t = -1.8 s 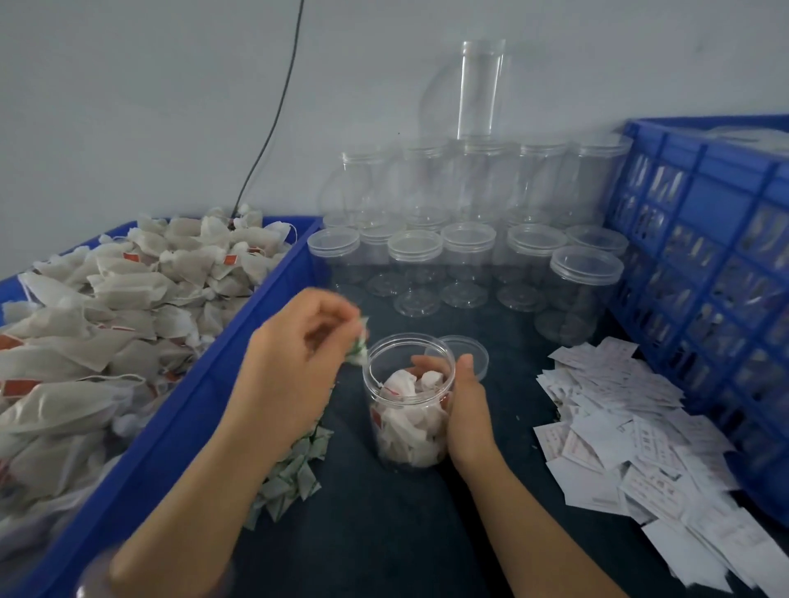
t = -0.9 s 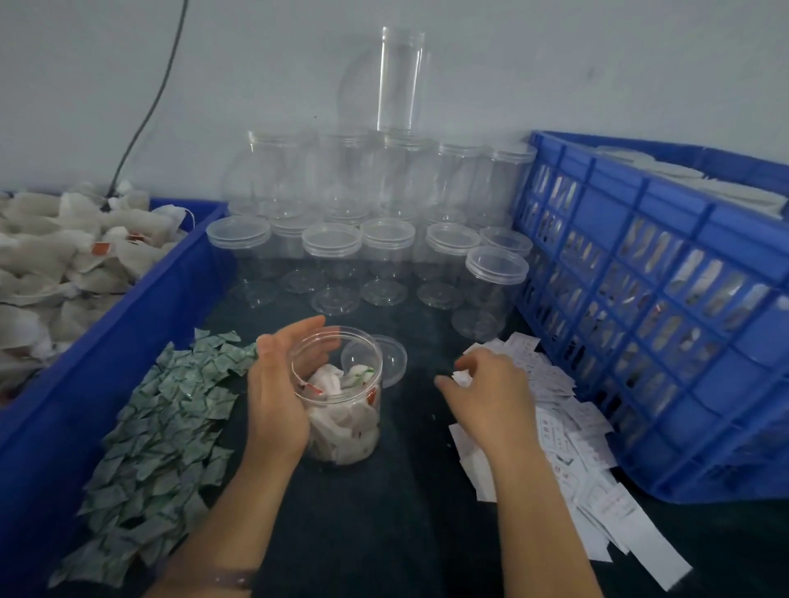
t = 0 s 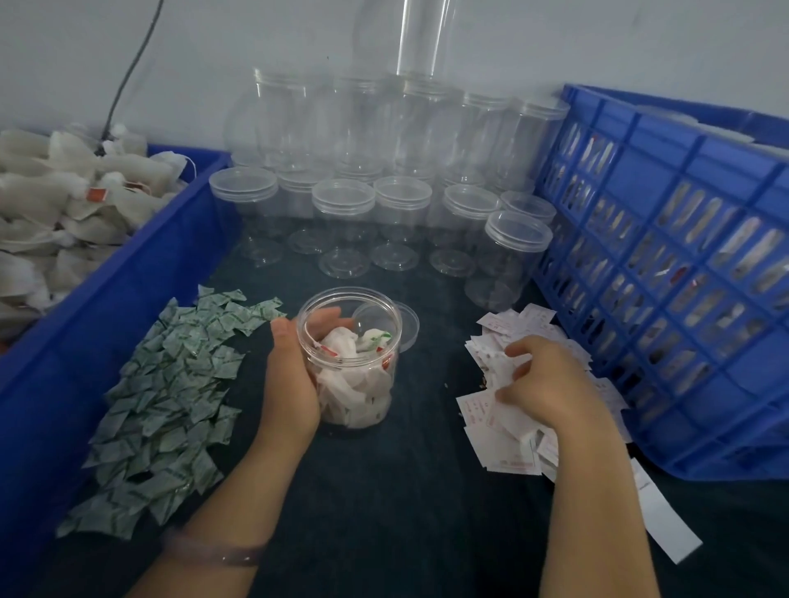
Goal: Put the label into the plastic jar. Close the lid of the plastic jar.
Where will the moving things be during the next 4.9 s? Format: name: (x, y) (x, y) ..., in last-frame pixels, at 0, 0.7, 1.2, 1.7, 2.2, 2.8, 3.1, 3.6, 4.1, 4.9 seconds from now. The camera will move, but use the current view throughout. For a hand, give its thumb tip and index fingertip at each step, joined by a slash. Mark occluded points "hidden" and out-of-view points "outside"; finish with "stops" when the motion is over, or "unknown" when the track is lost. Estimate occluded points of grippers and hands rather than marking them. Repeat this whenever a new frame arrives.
clear round plastic lid: (388, 327) (388, 327) (379, 305) (370, 284) (336, 305) (333, 314) (332, 316) stops
white paper label: (508, 374) (383, 278) (346, 336) (342, 335) hidden hidden hidden hidden hidden hidden
left hand: (276, 319)/(345, 313) (281, 314)/(350, 314) (288, 309)/(354, 310) (282, 310)/(350, 308) (281, 303)/(353, 310) (281, 302)/(346, 302) (278, 304)/(346, 304) (276, 309)/(344, 309) (308, 322)/(341, 299) (280, 306)/(343, 307)
right hand: (495, 395)/(501, 348) (401, 252)/(389, 241) (419, 243)/(381, 266) (375, 293)/(379, 260) (295, 353)/(290, 278) (303, 365)/(270, 308) (294, 363)/(273, 312) (287, 360)/(287, 306) (305, 366)/(272, 324) (292, 363)/(280, 312)

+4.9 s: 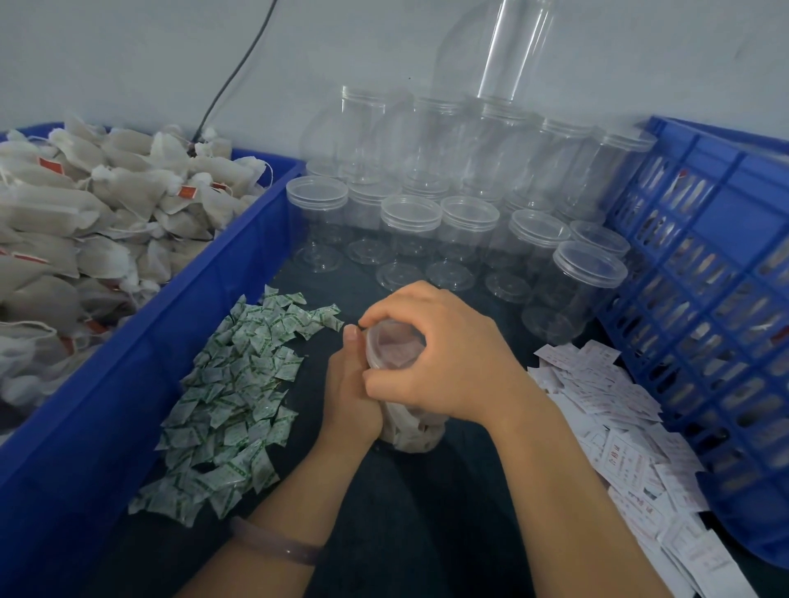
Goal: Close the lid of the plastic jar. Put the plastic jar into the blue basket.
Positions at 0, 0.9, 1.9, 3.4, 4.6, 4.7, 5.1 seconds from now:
clear plastic jar with tea bags: (409, 395) (410, 401) (407, 381) (406, 372) (422, 376) (457, 381) outside
clear round plastic lid: (406, 342) (392, 331) (408, 332) (405, 329) (428, 339) (462, 348) outside
left hand: (350, 317)/(410, 325) (367, 341)/(388, 373) (350, 317)/(412, 323) (446, 409)/(414, 319) (462, 378)/(462, 334) (503, 386)/(513, 347) outside
right hand: (363, 377)/(353, 324) (346, 322)/(373, 312) (362, 390)/(361, 284) (355, 363)/(355, 297) (367, 367)/(408, 310) (394, 377)/(437, 309) outside

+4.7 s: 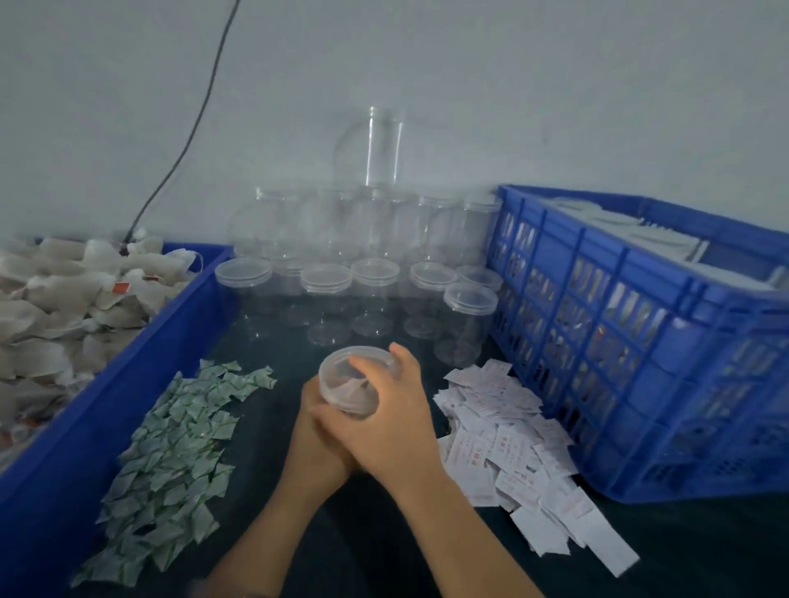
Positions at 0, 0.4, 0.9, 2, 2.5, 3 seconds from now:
clear plastic jar with tea bags: (357, 402) (632, 173) (749, 251) hidden hidden hidden
clear round plastic lid: (359, 376) (644, 142) (755, 194) hidden hidden hidden
clear plastic jar: (328, 307) (328, 307) (328, 307) (328, 307) (328, 307) (344, 302)
left hand: (390, 398)/(391, 367) (667, 240)/(660, 141) (717, 233)/(738, 176) (435, 243)/(446, 208) (264, 314)/(266, 268) (339, 313)/(324, 285)
right hand: (309, 409)/(341, 351) (573, 187)/(644, 104) (712, 202)/(754, 187) (615, 148)/(635, 137) (310, 303)/(322, 272) (321, 302)/(334, 294)

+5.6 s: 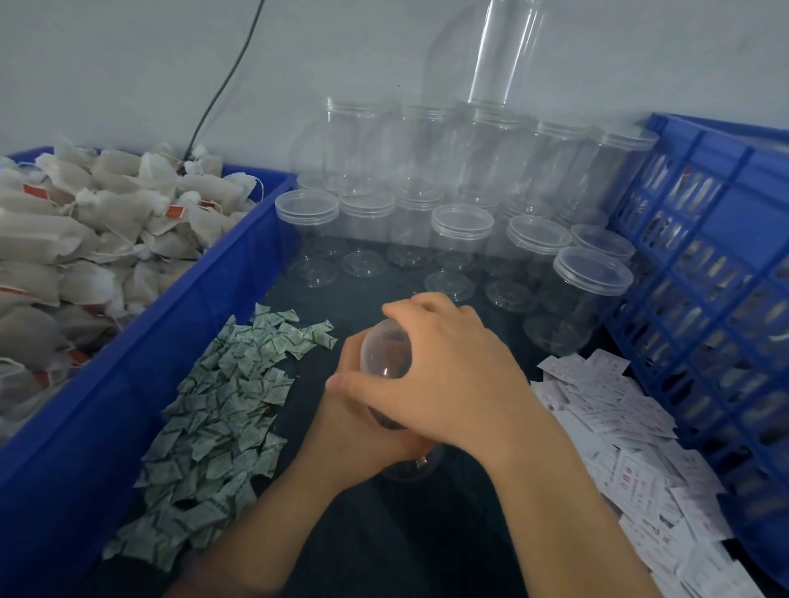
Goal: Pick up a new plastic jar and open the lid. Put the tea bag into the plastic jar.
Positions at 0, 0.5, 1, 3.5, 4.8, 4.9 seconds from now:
clear plastic jar: hidden hidden (406, 413) (276, 388) stops
clear round plastic lid: (401, 353) (403, 356) (402, 347) (437, 379) stops
right hand: (325, 375)/(369, 303) (353, 391)/(348, 300) (345, 387)/(345, 299) (319, 319)/(262, 331) (327, 314)/(259, 334) (331, 318)/(258, 334)

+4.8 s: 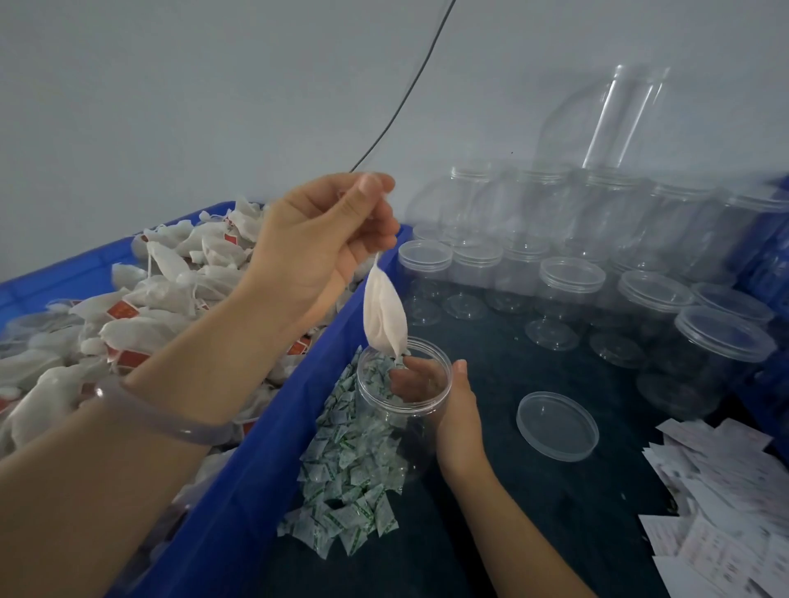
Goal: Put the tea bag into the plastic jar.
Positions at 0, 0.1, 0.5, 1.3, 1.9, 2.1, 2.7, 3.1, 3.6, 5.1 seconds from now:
white tea bag with red tag: (385, 314) (386, 316) (401, 351) (407, 412) (407, 410) (409, 409) (410, 419) (408, 430) (407, 428) hidden
white tea bag with red tag: hidden hidden hidden hidden hidden (230, 321) (410, 375) (413, 397) (414, 398) hidden
white tea bag with red tag: hidden hidden hidden hidden hidden hidden hidden hidden (288, 311) (399, 433)
left hand: (374, 187)/(401, 193) (378, 196)/(408, 203) (385, 192)/(413, 205) (255, 314)/(241, 309) (247, 333)/(217, 313) (253, 289)/(224, 296) (429, 376)/(437, 342) (284, 312)/(293, 308) (313, 315)/(293, 306) (295, 346)/(290, 347)

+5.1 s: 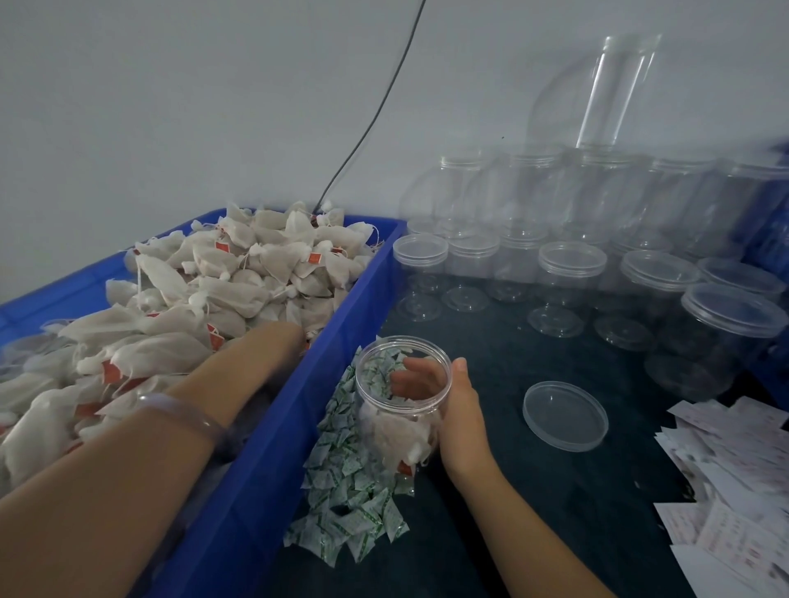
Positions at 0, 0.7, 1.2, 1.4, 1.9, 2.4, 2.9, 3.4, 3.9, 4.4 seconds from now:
white tea bag with red tag: hidden hidden hidden hidden (258, 263) (397, 356) (402, 380) (387, 382) stops
left hand: (293, 352)/(289, 352) (216, 312)/(190, 289) (229, 317)/(187, 290) (217, 301)/(193, 292) (249, 226)/(240, 249) (384, 320)/(418, 329) (424, 377)/(434, 365) (199, 341)/(178, 326) (149, 305)/(141, 290) (215, 210)/(215, 182)

